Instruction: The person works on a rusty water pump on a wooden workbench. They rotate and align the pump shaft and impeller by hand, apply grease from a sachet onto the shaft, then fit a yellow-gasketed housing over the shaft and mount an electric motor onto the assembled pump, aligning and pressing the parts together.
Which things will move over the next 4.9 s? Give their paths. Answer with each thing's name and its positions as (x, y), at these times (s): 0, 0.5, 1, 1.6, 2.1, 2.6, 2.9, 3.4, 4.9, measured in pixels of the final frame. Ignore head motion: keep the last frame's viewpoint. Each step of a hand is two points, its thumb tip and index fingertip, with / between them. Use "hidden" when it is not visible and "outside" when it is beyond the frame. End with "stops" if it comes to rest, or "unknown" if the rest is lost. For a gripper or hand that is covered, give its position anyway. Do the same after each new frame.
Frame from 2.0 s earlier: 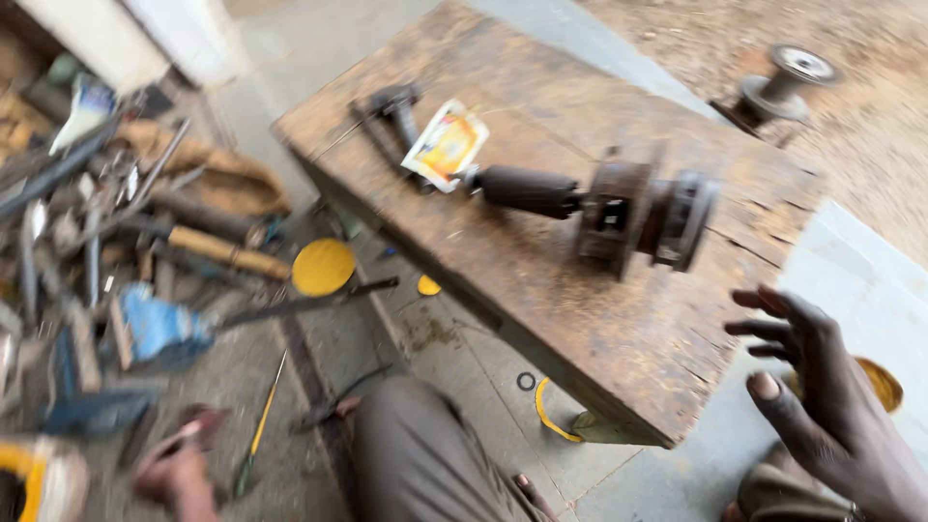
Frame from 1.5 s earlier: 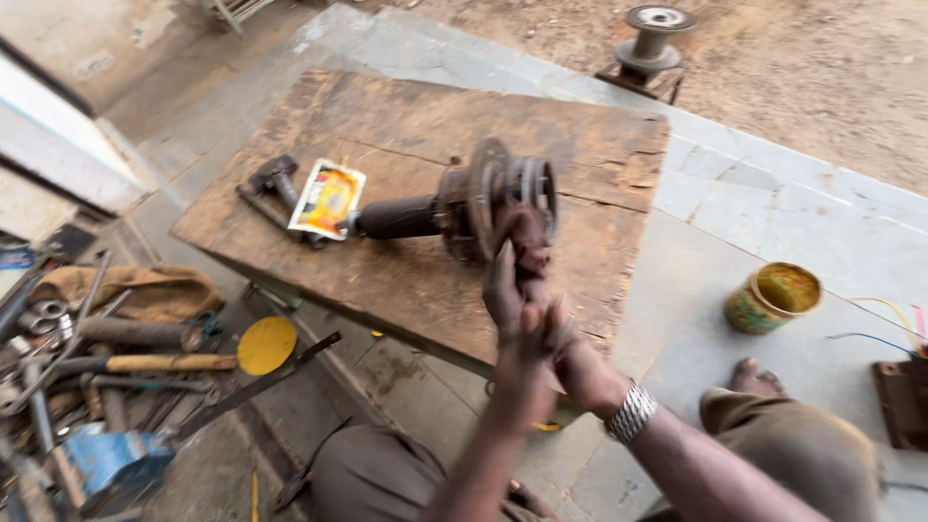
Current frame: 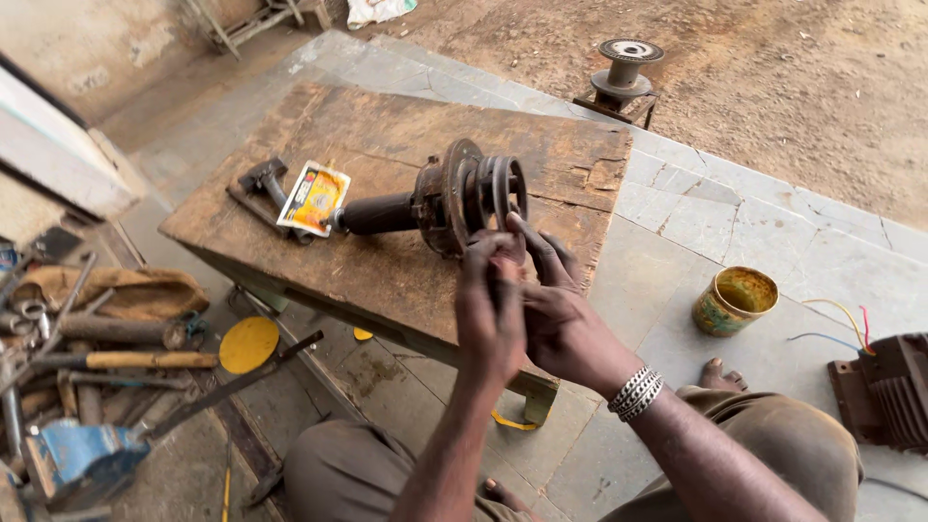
pump rotor shaft with impeller: (438, 206) (438, 206) (438, 206) (439, 206) (429, 201) (392, 200) stops
yellow grease sachet: (315, 199) (315, 199) (315, 199) (314, 194) (301, 180) (293, 176) (294, 175) (293, 175) hidden
small metal-handled hammer: (268, 181) (268, 181) (268, 181) (268, 181) (255, 159) (256, 150) (258, 149) (256, 148) hidden
short steel rod: (254, 210) (254, 210) (254, 210) (254, 210) (239, 184) (235, 171) (237, 167) (234, 166) hidden
maroon cloth rag: (503, 273) (267, 413) outside stops
left hand: (489, 260)/(506, 255) (272, 413)/(256, 405) (274, 403)/(245, 390) (320, 233)/(295, 204) (296, 207)/(278, 183) (274, 202)/(269, 179) (274, 205)/(270, 182) (271, 198)/(250, 176) outside
right hand: (506, 327)/(488, 283) (500, 344)/(480, 311) (549, 217)/(589, 160) (473, 217)/(527, 147) (456, 221)/(519, 152) (415, 225)/(467, 149) (418, 215)/(471, 145) (461, 196)/(504, 159) unknown

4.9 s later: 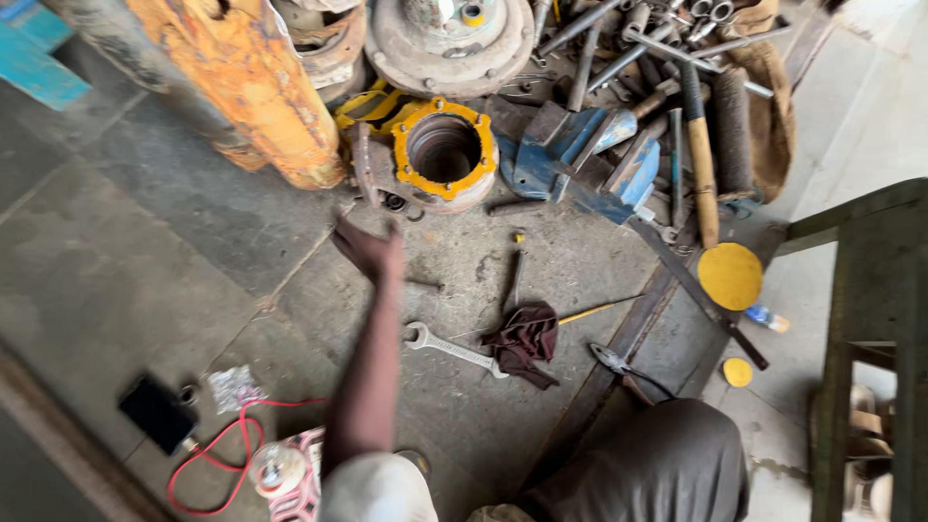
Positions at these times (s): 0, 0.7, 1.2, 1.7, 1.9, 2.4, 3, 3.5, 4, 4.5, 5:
pump housing with yellow gasket: (439, 154) (437, 171) (468, 281) (472, 302) (467, 303) (479, 310) (753, 466) outside outside outside outside
left hand: (398, 216)/(338, 202) (405, 218)/(388, 206) (503, 385)/(470, 357) (403, 236)/(412, 233) (434, 220)/(454, 234) (448, 241)/(465, 250) (760, 389)/(811, 377) outside outside outside outside

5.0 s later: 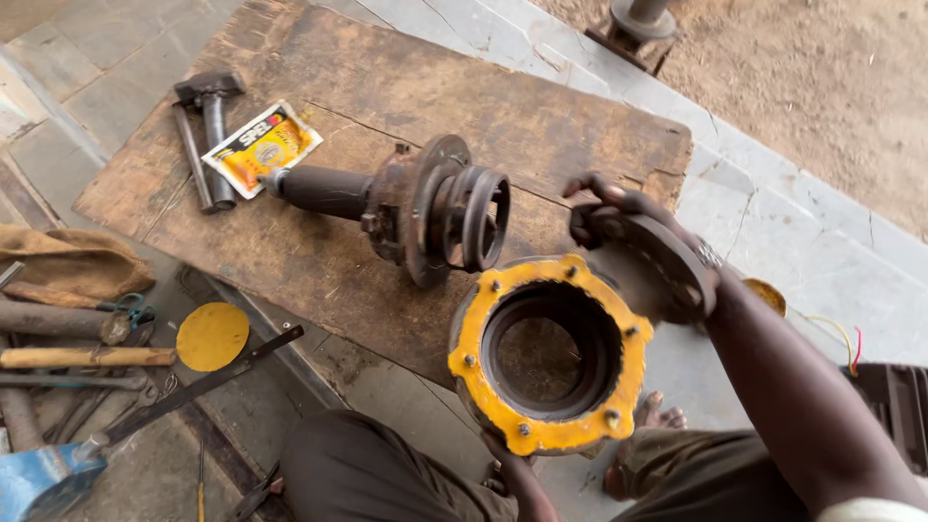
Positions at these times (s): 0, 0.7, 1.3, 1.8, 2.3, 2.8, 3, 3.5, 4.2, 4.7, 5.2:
pump housing with yellow gasket: (554, 352) (554, 343) (573, 331) (566, 322) (573, 313) (580, 319) (583, 322) (578, 318) (571, 318) (568, 319) (564, 315)
left hand: (465, 400)/(458, 352) (431, 317)/(468, 283) (473, 397)/(472, 324) (446, 347)/(468, 292) (303, 234)/(321, 218) (341, 192)/(355, 179) (344, 192)/(355, 182) (331, 197)/(346, 179) (322, 198)/(342, 178) (319, 197)/(343, 173) (351, 189)/(387, 170)
right hand: (604, 191)/(567, 199) (725, 238)/(679, 233) (652, 164)/(616, 182) (671, 154)/(626, 173) (670, 155)/(629, 173) (672, 166)/(635, 180) (675, 164)/(636, 180) (667, 166)/(632, 181) (660, 166)/(625, 182) (662, 166)/(622, 183) (586, 212)/(619, 129)

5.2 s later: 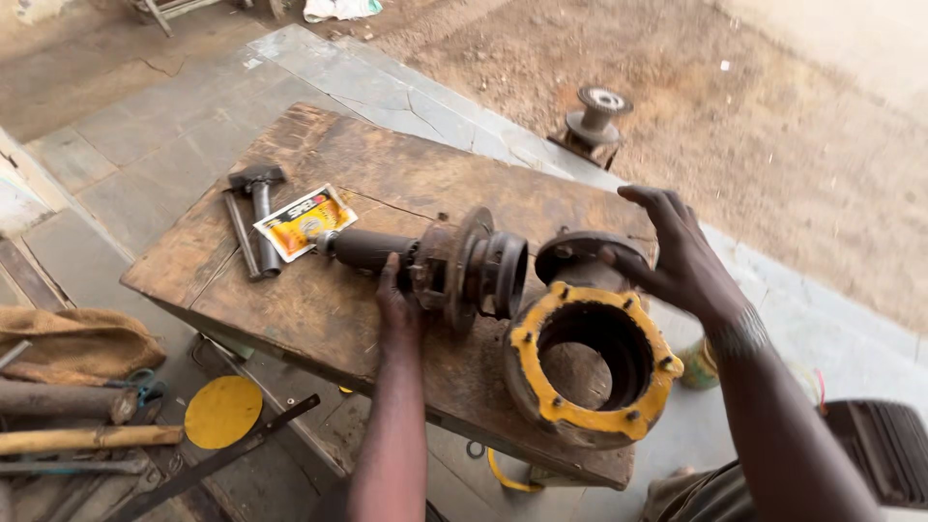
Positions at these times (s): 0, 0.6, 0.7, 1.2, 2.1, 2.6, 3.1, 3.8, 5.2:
pump rotor shaft with impeller: (432, 265) (433, 268) (435, 266) (429, 262) (387, 280) outside outside (838, 414) (691, 283)
left hand: (389, 255)/(417, 240) (378, 255)/(396, 241) (379, 254)/(396, 243) (373, 255)/(401, 240) (309, 299)/(339, 271) outside outside outside (799, 266)/(724, 166)
right hand: (605, 255)/(621, 197) (395, 442)/(439, 353) (398, 441)/(443, 353) (424, 318)/(501, 276) (499, 289)/(504, 236) (727, 406)/(587, 334) (699, 412)/(573, 386) (698, 447)/(711, 332) (665, 367)/(687, 237)

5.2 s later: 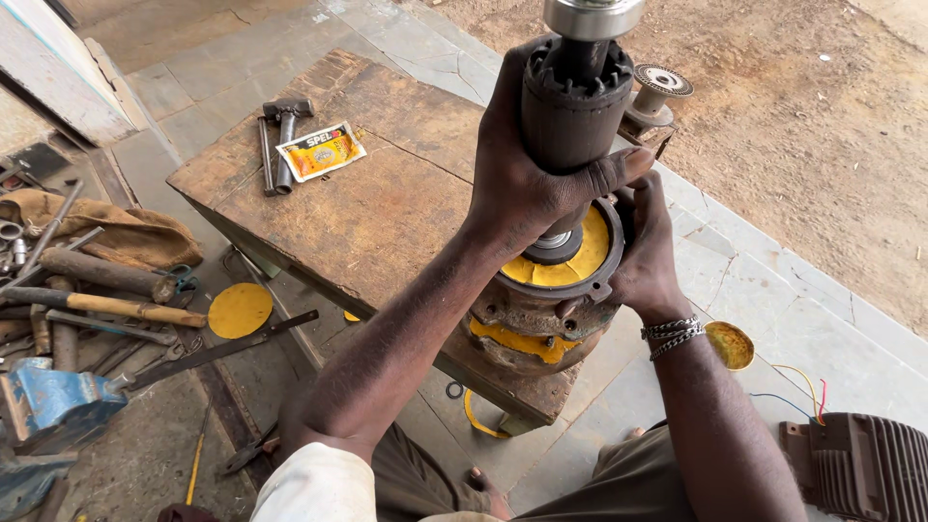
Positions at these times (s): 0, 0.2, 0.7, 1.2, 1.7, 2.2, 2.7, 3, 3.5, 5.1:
pump rotor shaft with impeller: (563, 188) (555, 190) (555, 197) (557, 203) (559, 213) (556, 223) (547, 218) (543, 228) (558, 235) (503, 128)
pump housing with yellow gasket: (529, 345) (529, 345) (529, 345) (529, 345) (529, 345) (529, 345) (529, 345) (529, 345) (525, 330) (514, 237)
left hand: (639, 169)/(581, 69) (632, 173)/(575, 73) (624, 178)/(570, 79) (623, 183)/(572, 88) (621, 196)/(569, 105) (612, 205)/(559, 122) (607, 222)/(564, 139) (511, 207)/(480, 144) (452, 319)/(456, 294) (410, 187)/(430, 185)
right hand: (559, 282)/(607, 169) (555, 296)/(608, 174) (549, 296)/(603, 183) (551, 280)/(605, 195) (551, 289)/(606, 209) (553, 296)/(599, 207) (621, 287)/(620, 171) (667, 191)/(629, 171) (600, 151)/(578, 134) (629, 217)/(625, 194)

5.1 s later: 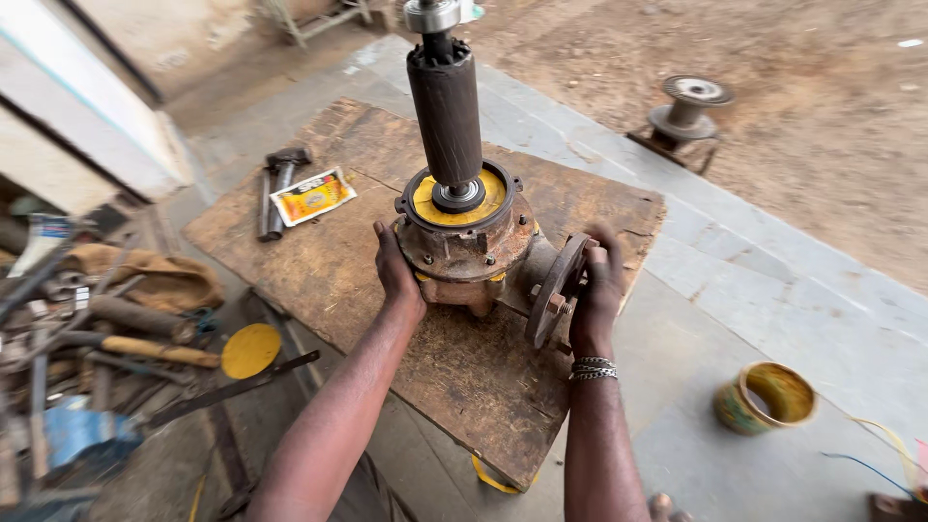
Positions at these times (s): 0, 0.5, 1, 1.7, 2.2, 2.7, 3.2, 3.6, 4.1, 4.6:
pump rotor shaft with impeller: (455, 162) (457, 155) (373, 149) (327, 144) (324, 143) (329, 144) (333, 147) (336, 148) (378, 149) (427, 173)
pump housing with yellow gasket: (478, 276) (478, 266) (429, 248) (385, 226) (386, 232) (390, 235) (388, 241) (389, 245) (421, 257) (442, 282)
left hand: (379, 227)/(408, 223) (489, 49)/outside (340, 38)/(296, 20) (300, 33)/(276, 35) (306, 32)/(282, 29) (310, 27)/(287, 29) (313, 15)/(289, 16) (317, 13)/(293, 15) (368, 25)/(340, 13) (466, 55)/(416, 5)
right hand: (599, 250)/(600, 223) (584, 234)/(575, 237) (490, 164)/(509, 187) (421, 116)/(462, 140) (439, 124)/(478, 172) (458, 129)/(488, 176) (485, 140)/(504, 185) (496, 146)/(520, 187) (564, 177)/(566, 199) (592, 219)/(563, 228)

